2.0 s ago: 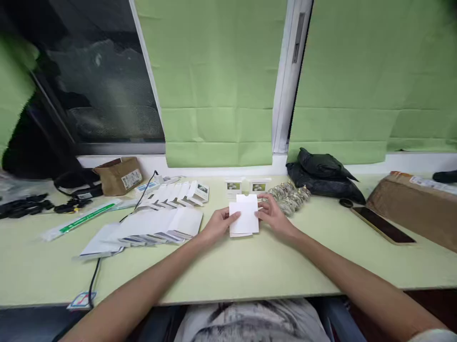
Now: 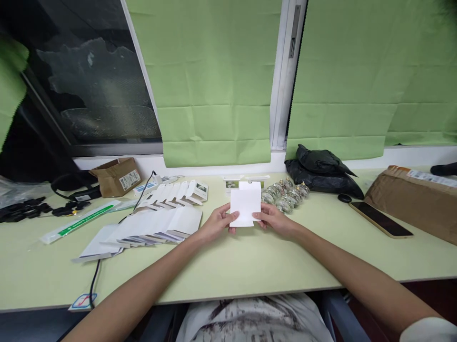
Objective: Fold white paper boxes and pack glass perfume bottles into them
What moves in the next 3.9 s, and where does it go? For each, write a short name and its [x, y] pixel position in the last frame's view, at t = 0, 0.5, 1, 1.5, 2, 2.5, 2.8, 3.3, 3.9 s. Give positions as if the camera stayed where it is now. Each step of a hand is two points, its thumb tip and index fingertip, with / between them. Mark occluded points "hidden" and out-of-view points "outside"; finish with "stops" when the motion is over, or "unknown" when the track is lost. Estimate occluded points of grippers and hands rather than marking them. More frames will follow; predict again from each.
white folded cardboard insert: [246, 204] [246, 206] [247, 214] [247, 221] [249, 224] [246, 223] [245, 225] [244, 221] [246, 207]
right hand: [253, 214]/[252, 215] [254, 211]/[250, 212] [253, 211]/[251, 214] [254, 209]/[252, 215] [254, 210]/[256, 218] [253, 212]/[261, 221] [253, 211]/[259, 220] [252, 212]/[263, 222] [254, 208]/[258, 217]

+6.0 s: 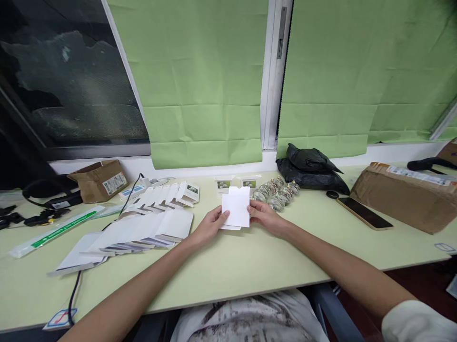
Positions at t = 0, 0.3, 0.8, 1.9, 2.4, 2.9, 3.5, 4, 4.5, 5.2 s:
white folded cardboard insert: [236, 208] [237, 209] [238, 209] [238, 210] [238, 213] [240, 220] [242, 226] [249, 235] stops
small white box with green picture: [249, 184] [249, 184] [249, 184] [249, 184] [249, 184] [249, 184] [249, 184] [249, 184] [247, 181] [228, 207]
left hand: [231, 212]/[235, 210] [230, 211]/[235, 212] [233, 214]/[238, 212] [233, 214]/[239, 212] [235, 216]/[238, 214] [232, 214]/[229, 206] [235, 221]/[232, 220] [236, 224]/[236, 223] [230, 216]/[232, 212] [218, 213]/[226, 200]
right hand: [248, 208]/[241, 208] [247, 209]/[243, 210] [246, 209]/[248, 211] [246, 208]/[245, 211] [246, 209]/[242, 201] [244, 211]/[244, 203] [254, 202]/[251, 196] [257, 180]/[251, 173] [258, 174]/[253, 174] [248, 210]/[249, 201]

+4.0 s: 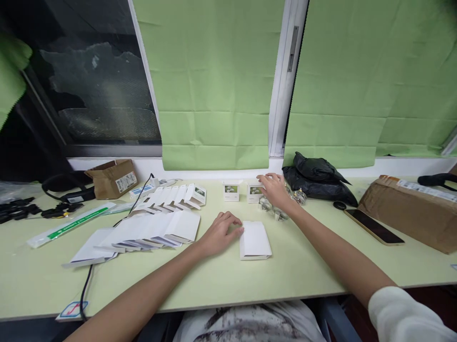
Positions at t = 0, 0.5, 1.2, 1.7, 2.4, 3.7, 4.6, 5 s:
white folded cardboard insert: [255, 239] [255, 239] [255, 239] [254, 244] [250, 216] [255, 206] [260, 199] [270, 193]
small white box with green picture: [255, 194] [257, 186] [237, 211] [226, 203] [226, 203] [239, 215] [235, 213] [231, 209]
left hand: [242, 228]/[242, 228] [236, 220]/[238, 216] [224, 217]/[232, 204] [223, 209]/[220, 203] [223, 211]/[220, 204] [226, 221]/[235, 209] [231, 219]/[229, 207] [228, 215]/[223, 209]
right hand: [263, 186]/[258, 179] [265, 180]/[260, 180] [255, 215]/[257, 206] [247, 242]/[253, 228] [253, 214]/[255, 197] [255, 210]/[256, 202] [266, 199]/[275, 188] [276, 193]/[285, 187]

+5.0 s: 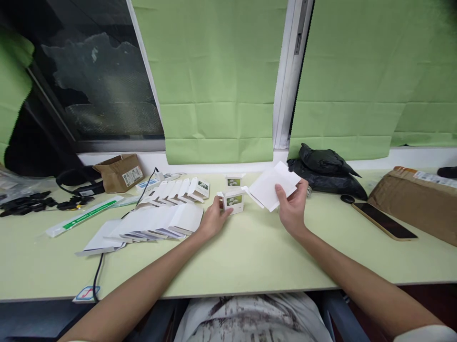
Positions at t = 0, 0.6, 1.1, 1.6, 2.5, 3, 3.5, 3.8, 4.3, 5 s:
white folded cardboard insert: [273, 186] [257, 205] [246, 205] [242, 202] [244, 198] [246, 203] [265, 185] [269, 183] [254, 202] [252, 206]
small white box with green picture: [233, 202] [230, 199] [230, 199] [230, 199] [230, 199] [230, 199] [230, 199] [234, 200] [240, 209] [242, 209]
left hand: [231, 208]/[226, 202] [234, 211]/[227, 193] [234, 204]/[235, 196] [225, 198]/[232, 207] [235, 206]/[232, 193] [239, 212]/[238, 197] [229, 202]/[214, 186] [230, 206]/[228, 199] [226, 210]/[236, 197] [231, 212]/[239, 199]
right hand: [279, 186]/[289, 179] [262, 200]/[268, 192] [251, 222]/[254, 192] [256, 209]/[253, 204] [262, 202]/[257, 185] [252, 211]/[254, 202] [268, 193]/[276, 186] [270, 192]/[280, 184] [257, 207]/[259, 199] [256, 209]/[256, 202]

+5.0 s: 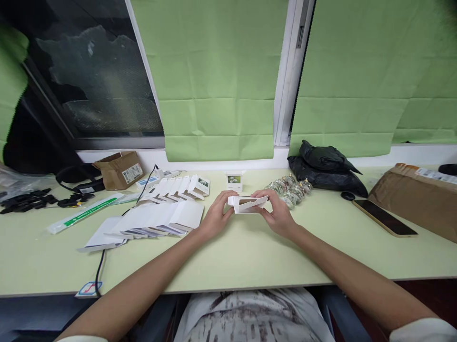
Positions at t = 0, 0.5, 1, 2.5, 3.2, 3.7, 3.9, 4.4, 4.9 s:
small white box with green picture: [243, 205] [242, 204] [242, 205] [244, 207] [244, 206] [242, 200] [245, 205] [253, 199] [253, 198]
left hand: [231, 209]/[239, 196] [229, 206]/[236, 193] [230, 207]/[237, 195] [232, 209]/[239, 198] [230, 208]/[237, 196] [236, 204]/[236, 194] [240, 207]/[239, 197] [235, 207]/[232, 190] [234, 208]/[233, 199]
right hand: [256, 206]/[256, 199] [257, 205]/[259, 198] [258, 205]/[258, 197] [260, 201]/[255, 199] [255, 204]/[253, 204] [255, 205]/[258, 186] [252, 207]/[255, 185] [259, 199]/[258, 188] [261, 198]/[261, 183]

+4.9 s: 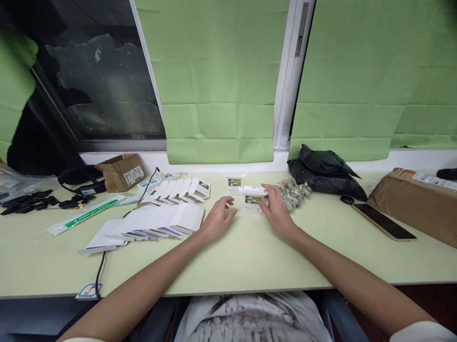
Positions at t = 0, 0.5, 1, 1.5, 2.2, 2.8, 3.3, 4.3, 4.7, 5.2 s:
white folded cardboard insert: [191, 218] [190, 215] [216, 214] [220, 212] [235, 204] [241, 203] [241, 205] [244, 196] stops
left hand: [235, 210]/[234, 202] [213, 208]/[217, 201] [230, 208]/[233, 202] [226, 206]/[220, 198] [228, 200]/[229, 201] [231, 201]/[235, 203] [231, 203]/[230, 193] [227, 204]/[227, 191] [233, 208]/[228, 191] [240, 210]/[237, 196]
right hand: [262, 200]/[262, 186] [264, 199]/[267, 186] [249, 220]/[247, 225] [249, 225]/[250, 229] [247, 220]/[251, 221] [258, 205]/[258, 191] [251, 215]/[250, 209] [249, 222]/[251, 203] [257, 206]/[256, 197] [257, 209]/[254, 196]

